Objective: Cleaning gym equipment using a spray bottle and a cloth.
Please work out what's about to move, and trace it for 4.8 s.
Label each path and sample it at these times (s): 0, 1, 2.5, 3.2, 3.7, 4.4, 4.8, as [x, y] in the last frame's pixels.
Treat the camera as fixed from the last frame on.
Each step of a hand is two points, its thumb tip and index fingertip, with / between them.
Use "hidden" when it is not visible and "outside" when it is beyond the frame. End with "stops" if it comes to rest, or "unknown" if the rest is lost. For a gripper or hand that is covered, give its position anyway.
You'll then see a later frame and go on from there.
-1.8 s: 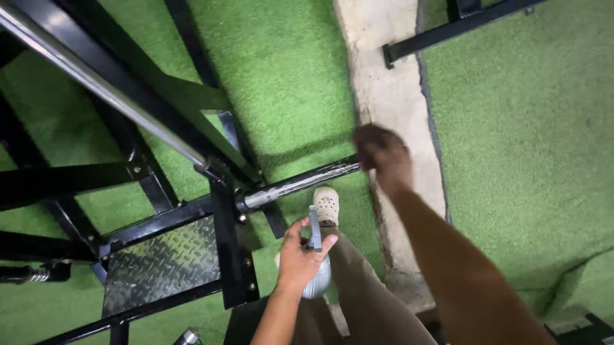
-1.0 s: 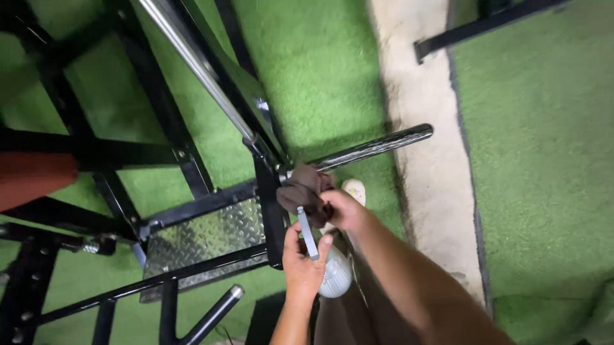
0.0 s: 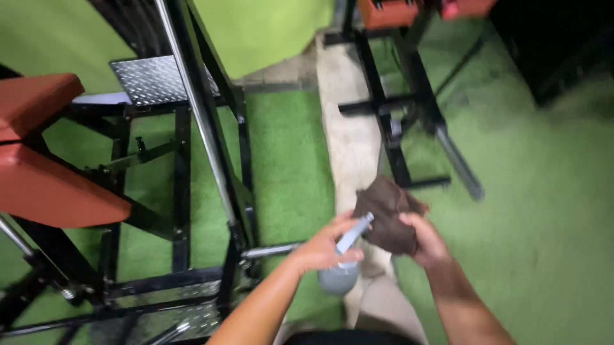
gray spray bottle: [342, 264] [335, 150] outside outside outside outside outside
brown cloth: [388, 216] [361, 103] outside outside outside outside outside
left hand: [361, 259]/[367, 227] [334, 121]/[311, 117] outside outside outside outside outside
right hand: [403, 215]/[388, 204] [373, 92]/[354, 92] outside outside outside outside outside

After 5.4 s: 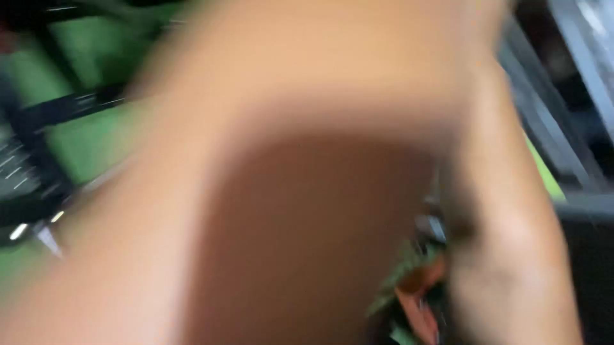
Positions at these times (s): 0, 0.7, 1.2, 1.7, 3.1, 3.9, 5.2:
gray spray bottle: [358, 41] [345, 86] [391, 99] [425, 105] [358, 113] [254, 122] [244, 143]
brown cloth: [440, 33] [427, 80] [448, 27] [508, 14] outside [309, 61] [312, 70]

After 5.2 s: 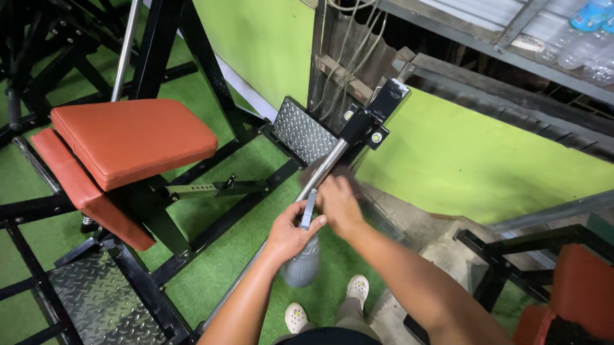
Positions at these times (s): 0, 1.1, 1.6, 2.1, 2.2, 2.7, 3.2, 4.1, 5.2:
gray spray bottle: [303, 251] [295, 269] [297, 281] [318, 278] [319, 281] [327, 279] [317, 296] [284, 306] [262, 341]
brown cloth: [326, 178] [313, 200] [301, 205] [308, 198] [296, 219] [307, 212] [273, 256] [262, 266] [221, 307]
left hand: [326, 221]/[316, 205] [316, 236]/[306, 226] [309, 246]/[293, 240] [321, 243]/[302, 241] [319, 246]/[299, 246] [319, 247]/[300, 250] [305, 269]/[289, 275] [275, 288]/[266, 292] [255, 324]/[247, 333]
right hand: [324, 204]/[318, 195] [322, 222]/[312, 212] [308, 225]/[298, 213] [324, 225]/[304, 212] [313, 237]/[294, 228] [332, 230]/[304, 224] [297, 264]/[278, 263] [283, 267]/[269, 270] [234, 310]/[229, 308]

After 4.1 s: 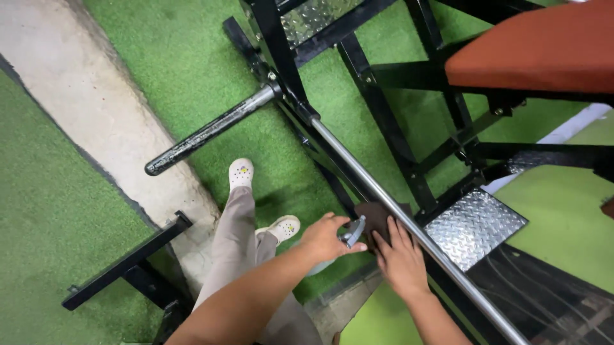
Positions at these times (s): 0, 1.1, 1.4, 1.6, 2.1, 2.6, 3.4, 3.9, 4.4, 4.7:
gray spray bottle: [334, 249] [289, 202] [317, 250] [337, 291] [374, 328] [361, 321] [317, 231] [294, 161] [344, 229] [388, 308]
brown cloth: [382, 220] [319, 137] [362, 203] [406, 262] outside [447, 279] [386, 196] [318, 127] [399, 209] [505, 323]
left hand: [365, 252]/[347, 220] [312, 200]/[295, 177] [348, 248]/[329, 214] [375, 293]/[361, 249] outside/[422, 293] [410, 335]/[404, 287] [353, 237]/[345, 204] [320, 170]/[313, 146] [379, 248]/[378, 209] [428, 341]/[437, 297]
right hand: [379, 251]/[374, 229] [314, 153]/[315, 145] [370, 229]/[359, 215] [422, 294]/[405, 275] outside [443, 291]/[447, 268] [384, 216]/[385, 193] [309, 147]/[314, 120] [397, 233]/[395, 204] outside/[508, 318]

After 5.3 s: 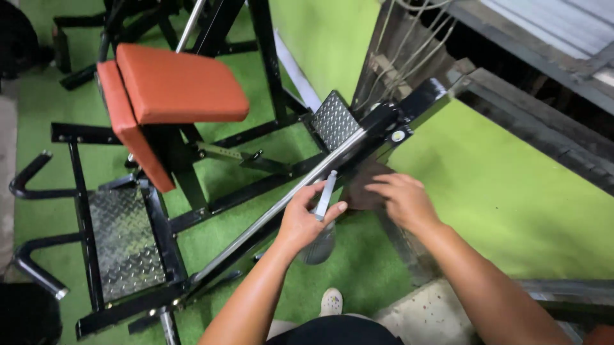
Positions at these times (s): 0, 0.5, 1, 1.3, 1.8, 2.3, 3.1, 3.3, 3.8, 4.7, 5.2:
gray spray bottle: [319, 232] [352, 212] [366, 217] [365, 195] [388, 187] [448, 164] [417, 196] [417, 204] [402, 213] [406, 221] [399, 208]
brown cloth: [368, 186] [401, 127] [402, 176] [430, 107] [448, 79] [436, 72] [393, 144] [401, 151] [381, 169] [374, 170] [368, 180]
left hand: [344, 209]/[328, 186] [378, 190]/[359, 169] [395, 194]/[380, 173] [397, 179]/[386, 158] [421, 175]/[411, 150] [472, 146]/[447, 122] [434, 171]/[408, 155] [431, 185]/[407, 170] [409, 196]/[388, 187] [402, 208]/[388, 200] [396, 197]/[383, 189]
right hand: [394, 200]/[372, 185] [396, 155]/[397, 129] [410, 184]/[421, 171] [428, 118]/[451, 103] [448, 98]/[454, 82] [448, 75]/[438, 66] [387, 124]/[383, 130] [400, 132]/[393, 133] [387, 171]/[383, 160] [379, 183]/[375, 164] [373, 189]/[366, 175]

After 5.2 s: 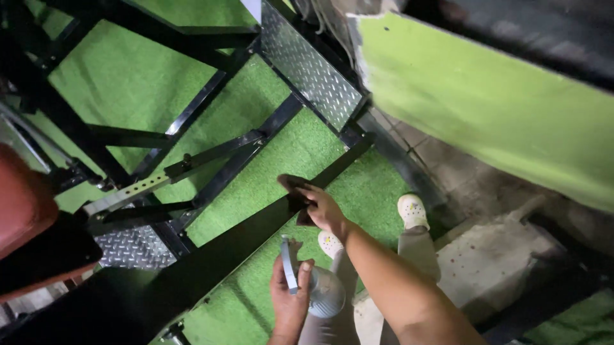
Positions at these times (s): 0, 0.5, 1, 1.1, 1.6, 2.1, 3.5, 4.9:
gray spray bottle: [315, 286] [327, 264] [339, 250] [344, 245] [354, 226] [341, 265] outside outside
brown cloth: [298, 196] [299, 186] [317, 184] [326, 176] [364, 148] [312, 192] outside outside
left hand: [308, 265]/[295, 246] [324, 246]/[313, 231] [340, 232]/[330, 221] [346, 228]/[335, 218] [358, 211]/[346, 201] [351, 251]/[338, 235] outside outside
right hand: [309, 208]/[293, 190] [311, 205]/[300, 183] [328, 200]/[318, 184] [333, 193]/[326, 178] [369, 162]/[363, 149] [323, 205]/[312, 189] outside outside

